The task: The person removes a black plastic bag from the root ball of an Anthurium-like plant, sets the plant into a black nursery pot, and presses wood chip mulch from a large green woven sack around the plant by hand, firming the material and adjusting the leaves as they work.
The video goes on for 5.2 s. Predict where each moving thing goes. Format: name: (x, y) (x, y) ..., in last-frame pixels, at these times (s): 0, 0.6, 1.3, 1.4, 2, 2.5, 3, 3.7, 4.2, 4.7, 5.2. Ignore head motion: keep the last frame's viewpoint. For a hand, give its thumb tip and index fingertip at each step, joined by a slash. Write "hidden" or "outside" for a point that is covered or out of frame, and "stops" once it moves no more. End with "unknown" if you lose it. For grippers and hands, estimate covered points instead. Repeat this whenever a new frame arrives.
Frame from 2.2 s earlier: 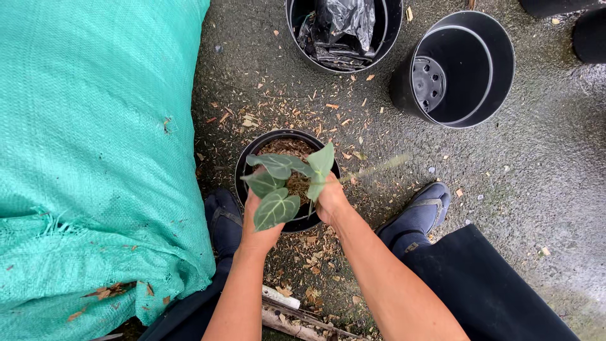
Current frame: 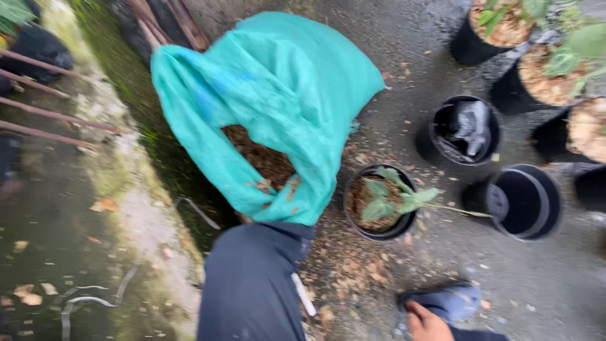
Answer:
Anthurium plant with root ball: (381, 199) (381, 199) (381, 199) (381, 199) (381, 199) (381, 199) (381, 199) (357, 209) stops
black nursery pot: (381, 202) (381, 202) (381, 202) (381, 202) (378, 197) (353, 210) (361, 211) (360, 216) stops
left hand: outside (376, 286)/(380, 253) (341, 242)/(321, 235) (343, 243)/(324, 235) (337, 222)/(331, 214) (321, 234)/(315, 229) (313, 212)/(312, 207) (328, 202)/(333, 206) (338, 197)/(337, 194) (332, 194)/(339, 200) (329, 196)/(337, 201)
right hand: (406, 300)/(404, 288) (440, 339)/(442, 321) (422, 270)/(423, 259) (424, 262)/(426, 254) (398, 198)/(392, 186) (371, 202)/(368, 191) (384, 199)/(380, 199) (373, 189)/(364, 188) (371, 187)/(356, 194) stops

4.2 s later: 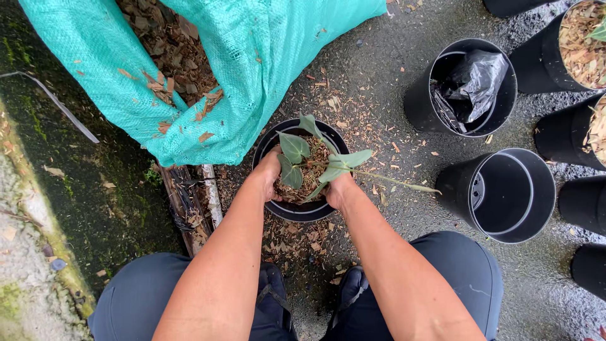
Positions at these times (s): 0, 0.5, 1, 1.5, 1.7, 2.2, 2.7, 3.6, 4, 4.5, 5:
Anthurium plant with root ball: (303, 168) (301, 168) (300, 167) (301, 167) (295, 170) (299, 172) (296, 181) (293, 172) (295, 171) (302, 185) (299, 170)
left hand: (284, 148)/(287, 146) (279, 143)/(289, 153) (273, 144)/(286, 154) (284, 150)/(284, 149) (291, 162)/(280, 152) (289, 169)/(275, 151) (285, 177)/(283, 159) (264, 182)/(279, 180) (274, 167)/(277, 168) (269, 164)/(277, 163) (266, 149)/(279, 148)
right hand: (329, 144)/(311, 150) (326, 146)/(310, 151) (333, 147)/(310, 150) (329, 153)/(308, 158) (317, 162)/(302, 165) (324, 164)/(315, 162) (321, 171)/(310, 172) (324, 178)/(316, 173) (327, 158)/(316, 160) (331, 151)/(311, 152) (333, 151)/(316, 152)

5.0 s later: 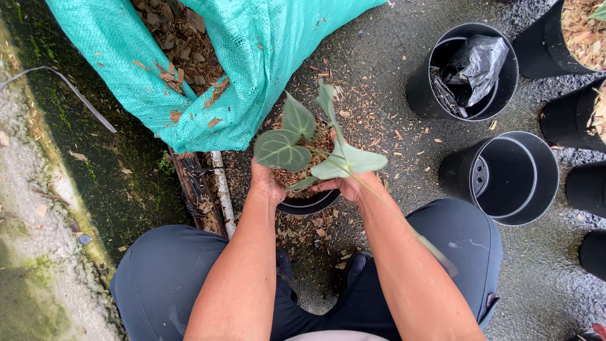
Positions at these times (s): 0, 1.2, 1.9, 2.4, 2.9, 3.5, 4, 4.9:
Anthurium plant with root ball: (303, 154) (255, 156) (258, 150) (259, 149) (257, 151) (252, 158) (273, 162) (281, 163)
handful of wood chip mulch: hidden hidden hidden hidden hidden (321, 160) (329, 148) (319, 163)
left hand: (272, 136)/(284, 136) (224, 160)/(255, 155) (223, 154)/(258, 154) (226, 157)/(262, 151) (226, 155)/(259, 149) (226, 160)/(252, 151) (247, 152)/(270, 148) (266, 164)/(275, 164)
right hand: (337, 137)/(320, 139) (294, 183)/(289, 170) (304, 167)/(303, 146) (316, 192)/(303, 184) (306, 167)/(302, 146) (319, 176)/(324, 153) (320, 160)/(322, 143) (317, 181)/(323, 158)

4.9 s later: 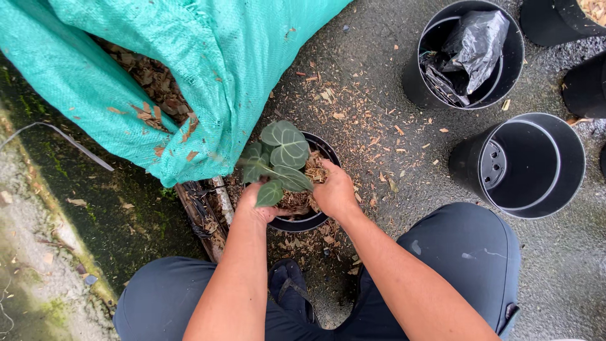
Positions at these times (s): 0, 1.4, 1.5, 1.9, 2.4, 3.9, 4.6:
Anthurium plant with root ball: (281, 170) (297, 173) (298, 174) (299, 175) (299, 176) (289, 166) (289, 166)
handful of wood chip mulch: (316, 168) (317, 203) (318, 202) (317, 202) hidden hidden hidden
left hand: (265, 174)/(276, 172) (285, 173)/(284, 165) (285, 173)/(285, 167) (287, 171)/(287, 166) (286, 172)/(286, 165) (297, 233)/(293, 199) (296, 220)/(291, 193)
right hand: (316, 187)/(321, 162) (343, 173)/(334, 181) (345, 167)/(335, 179) (351, 167)/(326, 177) (344, 165)/(312, 176) (335, 212)/(320, 185) (348, 203)/(333, 178)

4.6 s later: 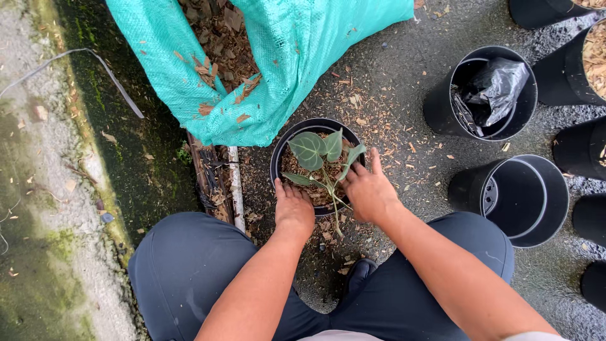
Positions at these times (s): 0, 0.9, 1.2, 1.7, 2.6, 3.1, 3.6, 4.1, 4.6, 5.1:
left hand: (302, 214)/(301, 188) (272, 224)/(289, 183) (257, 198)/(272, 174) (266, 215)/(287, 191) (262, 169)/(267, 144) (267, 166)/(272, 150) (266, 171)/(274, 165) (191, 59)/(142, 41) (191, 77)/(171, 58) (192, 77)/(172, 56)
right hand: (356, 208)/(346, 182) (330, 216)/(329, 178) (317, 216)/(327, 180) (321, 218)/(318, 191) (330, 129)/(322, 131) (314, 150)/(311, 155) (318, 141)/(313, 142) (251, 59)/(244, 71) (262, 61)/outside (244, 96)/(251, 59)

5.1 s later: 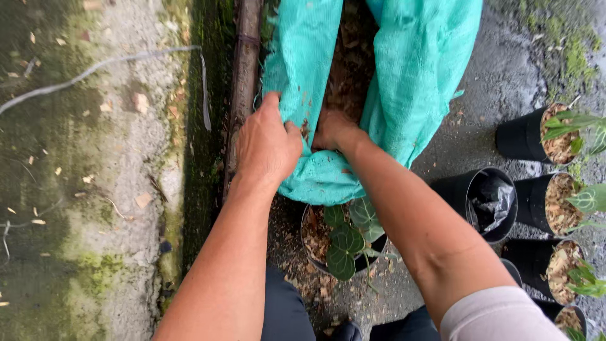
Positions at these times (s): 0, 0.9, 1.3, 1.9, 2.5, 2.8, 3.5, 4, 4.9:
Anthurium plant with root ball: (347, 235) (347, 235) (347, 235) (348, 242) (337, 247) (329, 250) (328, 247) (337, 236) (337, 229)
handful of wood chip mulch: hidden (332, 94) (385, 120) (449, 217) (384, 202) (357, 207) (338, 205) hidden hidden
left hand: (288, 123)/(272, 94) (306, 123)/(262, 62) (346, 193)/(347, 188) (367, 225)/(370, 201) (356, 263)/(345, 233) (345, 270)/(334, 238) (349, 268)/(337, 239) (369, 233)/(355, 203) (360, 159)/(355, 150)
right hand: (297, 141)/(309, 109) (319, 96)/(330, 70) (382, 126)/(384, 102) (447, 222)/(440, 195) (379, 203)/(377, 184) (349, 216)/(350, 195) (347, 207)/(341, 209) (361, 219)/(350, 224) (377, 214)/(360, 214)

